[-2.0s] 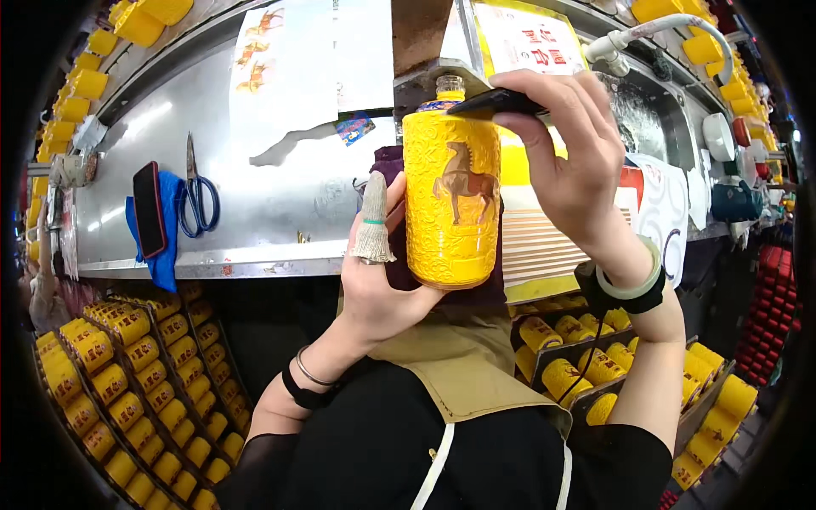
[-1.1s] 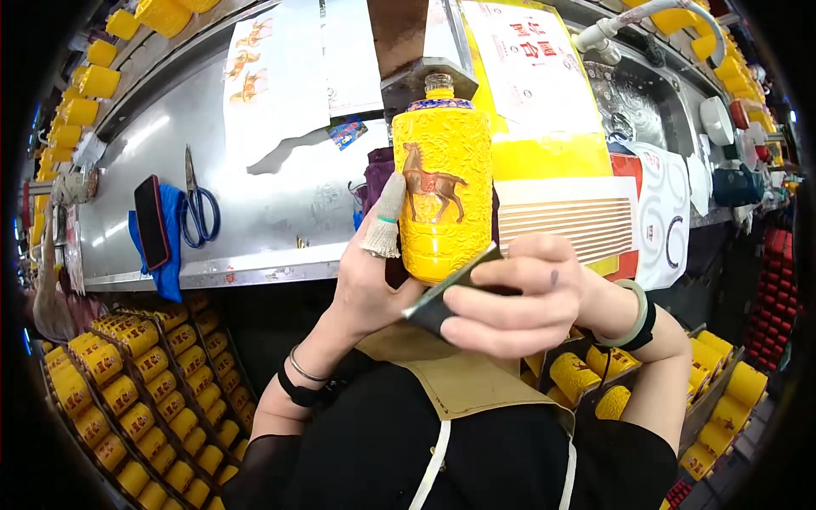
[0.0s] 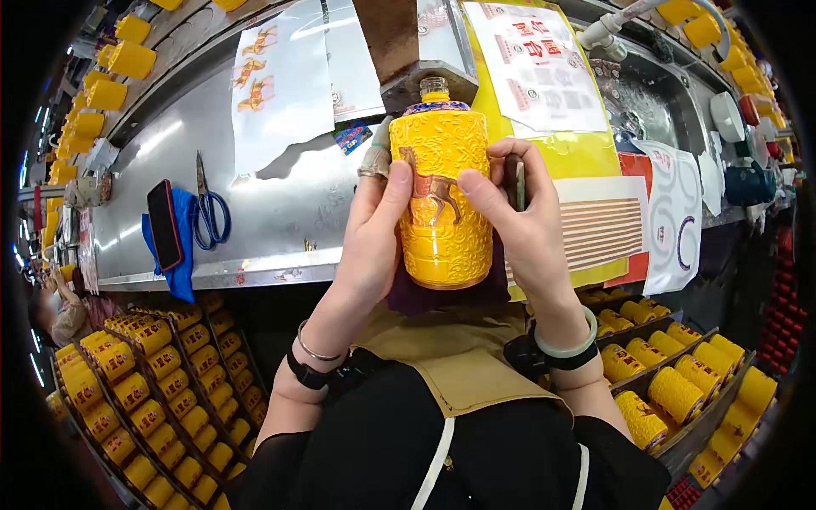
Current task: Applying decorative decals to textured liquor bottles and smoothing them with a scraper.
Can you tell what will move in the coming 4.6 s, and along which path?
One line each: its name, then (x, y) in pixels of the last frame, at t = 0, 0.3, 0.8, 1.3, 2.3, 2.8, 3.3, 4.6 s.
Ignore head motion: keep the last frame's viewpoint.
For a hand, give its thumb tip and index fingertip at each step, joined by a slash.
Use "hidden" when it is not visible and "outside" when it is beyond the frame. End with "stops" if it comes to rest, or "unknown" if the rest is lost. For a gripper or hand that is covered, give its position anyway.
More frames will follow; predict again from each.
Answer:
yellow textured liquor bottle with horse design: (441, 193) (442, 194) (441, 195) (449, 193) (453, 185) (458, 178) (475, 167) (421, 163)
black scraper with green edge: (518, 182) (516, 184) (522, 185) (464, 178) (486, 148) (513, 256) (596, 180) hidden
left hand: (395, 161)/(406, 131) (397, 160)/(403, 133) (360, 157)/(413, 129) (478, 271)/(392, 161) (485, 248)/(420, 174) (495, 263)/(430, 155) (473, 224)/(468, 178) (447, 259)/(389, 177)
right hand: (458, 178)/(486, 156) (453, 180)/(486, 160) (477, 181)/(488, 151) (476, 186)/(432, 131) (508, 169)/(493, 170) (512, 253)/(508, 237) (617, 180)/(626, 157) (402, 258)/(393, 240)

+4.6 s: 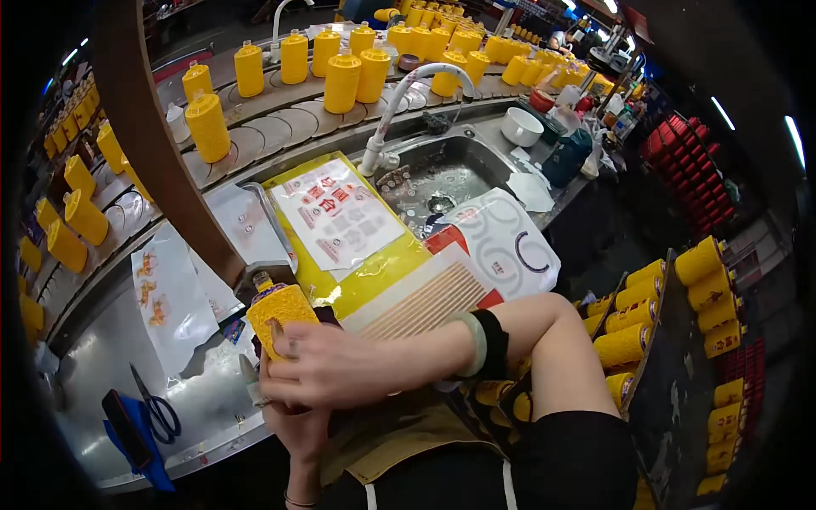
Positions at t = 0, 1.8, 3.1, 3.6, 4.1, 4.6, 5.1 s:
yellow textured liquor bottle with horse design: (286, 329) (302, 344) (304, 345) (299, 351) (291, 360) stops
black scraper with green edge: hidden (354, 313) (314, 355) (439, 195) hidden hidden hidden
left hand: (337, 386)/(269, 347) (335, 386)/(310, 339) (338, 392)/(267, 356) (327, 399)/(270, 363) (320, 403)/(261, 369) stops
right hand: (294, 393)/(281, 383) (353, 301)/(350, 280) (326, 359)/(301, 346) (422, 209)/(437, 208) (449, 199)/(451, 196) (468, 217)/(461, 210) (437, 200)/(440, 196)

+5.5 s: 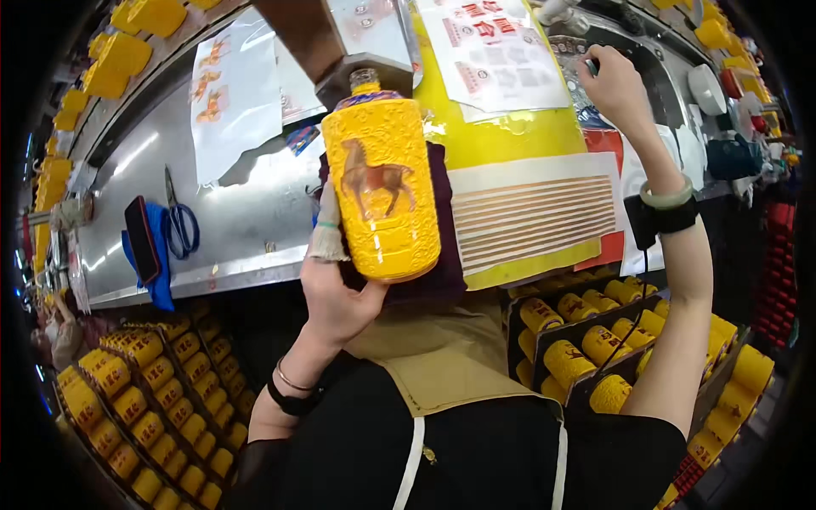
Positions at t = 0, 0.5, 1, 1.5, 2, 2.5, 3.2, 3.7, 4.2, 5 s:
black scraper with green edge: (592, 66) (460, 244) (471, 240) (468, 239) (474, 238) (471, 240) (470, 239) (456, 240) (454, 250) (394, 212)
left hand: (386, 261)/(330, 193) (404, 267)/(336, 178) (378, 239)/(337, 170) (377, 241)/(336, 171) (364, 238)/(334, 172) (374, 239)/(335, 173) (378, 241)/(336, 172) (378, 240)/(338, 172) (379, 238)/(338, 173) (405, 269)/(321, 179)
right hand: (573, 64)/(581, 60) (409, 225)/(426, 228) (424, 216)/(435, 215) (405, 226)/(436, 215) (416, 221)/(436, 215) (408, 231)/(438, 218) (409, 232)/(438, 218) (427, 232)/(443, 207) (450, 227)/(455, 206) (416, 231)/(389, 219)

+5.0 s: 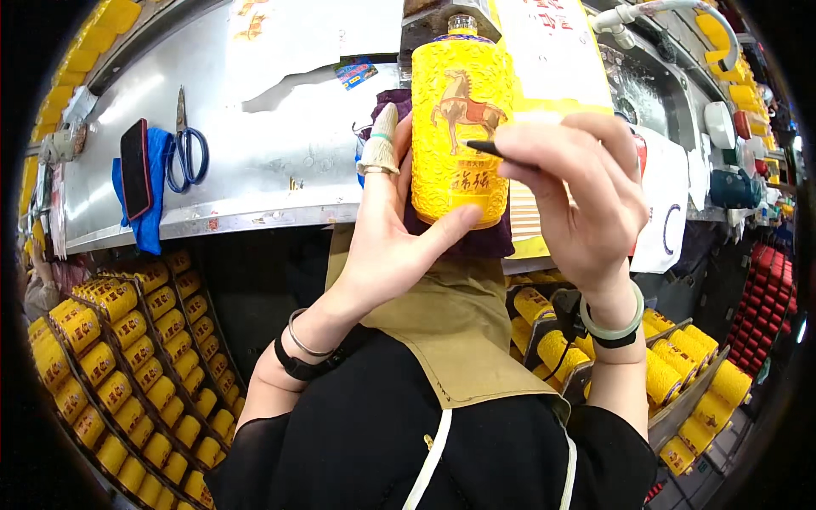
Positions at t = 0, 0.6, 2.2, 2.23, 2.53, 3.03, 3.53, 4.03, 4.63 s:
black scraper with green edge: (501, 152) (555, 187) (503, 218) (498, 221) (537, 214) (545, 217) (540, 214) (516, 212) (505, 213)
left hand: (477, 219)/(391, 111) (466, 240)/(486, 180) (458, 213)/(421, 131) (456, 210)/(422, 130) (443, 211)/(411, 130) (433, 208)/(459, 177) (445, 222)/(407, 136) (469, 157)/(418, 85) (441, 148)/(405, 90)
right hand: (513, 177)/(502, 156) (572, 173)/(571, 144) (506, 195)/(515, 184) (501, 195)/(510, 184) (545, 188)/(552, 183) (559, 195)/(564, 188) (559, 195)/(566, 182) (520, 183)/(528, 172) (509, 183)/(519, 174)

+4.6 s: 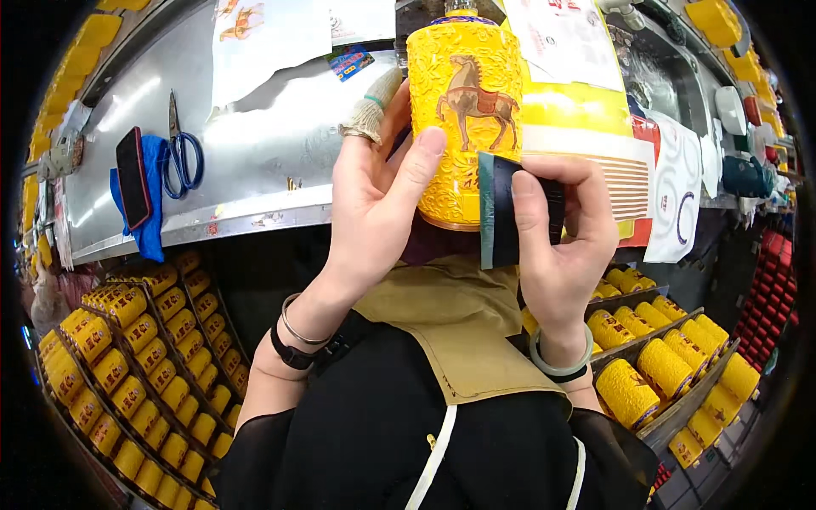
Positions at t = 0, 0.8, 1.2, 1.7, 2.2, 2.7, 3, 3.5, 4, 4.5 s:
black scraper with green edge: (516, 210) (537, 169) (544, 178) (539, 179) (520, 206) (536, 162) (509, 123) (499, 126) (507, 223) (517, 209)
left hand: (444, 142)/(403, 79) (475, 163)/(413, 89) (453, 172)/(402, 94) (465, 178)/(411, 95) unknown
right hand: (521, 177)/(531, 168) (487, 162)/(517, 146) (499, 173)/(519, 157) (487, 177)/(518, 157) (520, 186)/(535, 159) (531, 164)/(539, 124) (506, 130)/(493, 90) (497, 125)/(481, 89) (516, 271)/(498, 256) (523, 185)/(536, 159)

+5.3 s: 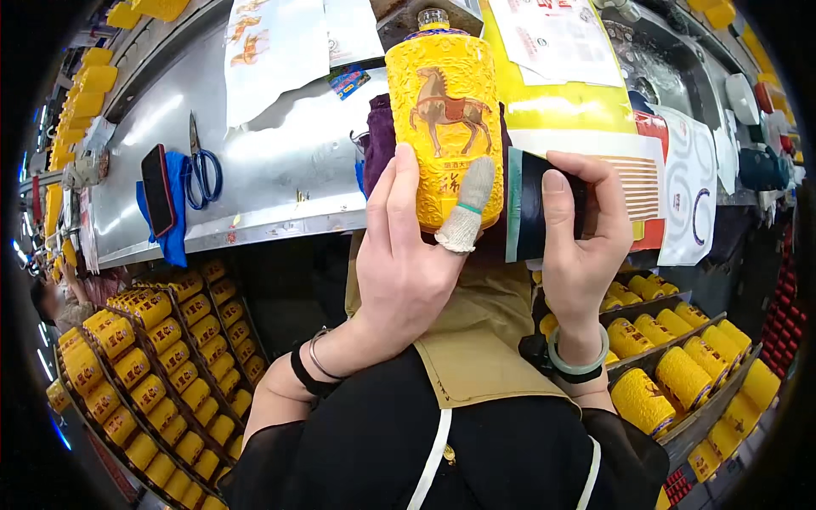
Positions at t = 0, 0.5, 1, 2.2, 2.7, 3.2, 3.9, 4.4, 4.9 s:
yellow textured liquor bottle with horse design: (446, 130) (443, 129) (448, 130) (451, 135) (450, 137) (454, 134) (445, 131) (436, 180) (418, 299)
black scraper with green edge: (543, 204) (522, 179) (527, 92) (547, 87) (547, 121) (514, 21) (617, 143) (680, 198) (611, 60)
small calligraphy decal: (453, 180) (463, 178) (463, 183) (449, 194) (450, 195) (484, 190) (445, 181) hidden hidden
left hand: (460, 230)/(461, 174) (451, 223)/(429, 166) (460, 218)/(390, 131) (438, 218)/(398, 127) (442, 216)/(408, 133) (451, 219)/(395, 126) (437, 221)/(369, 107) (385, 182)/(454, 141) (248, 294)/(487, 231)
right hand: (548, 177)/(552, 165) (524, 147)/(529, 138) (520, 83)/(516, 59) (534, 71)/(541, 48) (544, 105)/(550, 92) (494, 72)/(463, 13) (623, 139)/(639, 113) (645, 146)/(630, 147) (491, 33)/(484, 47)

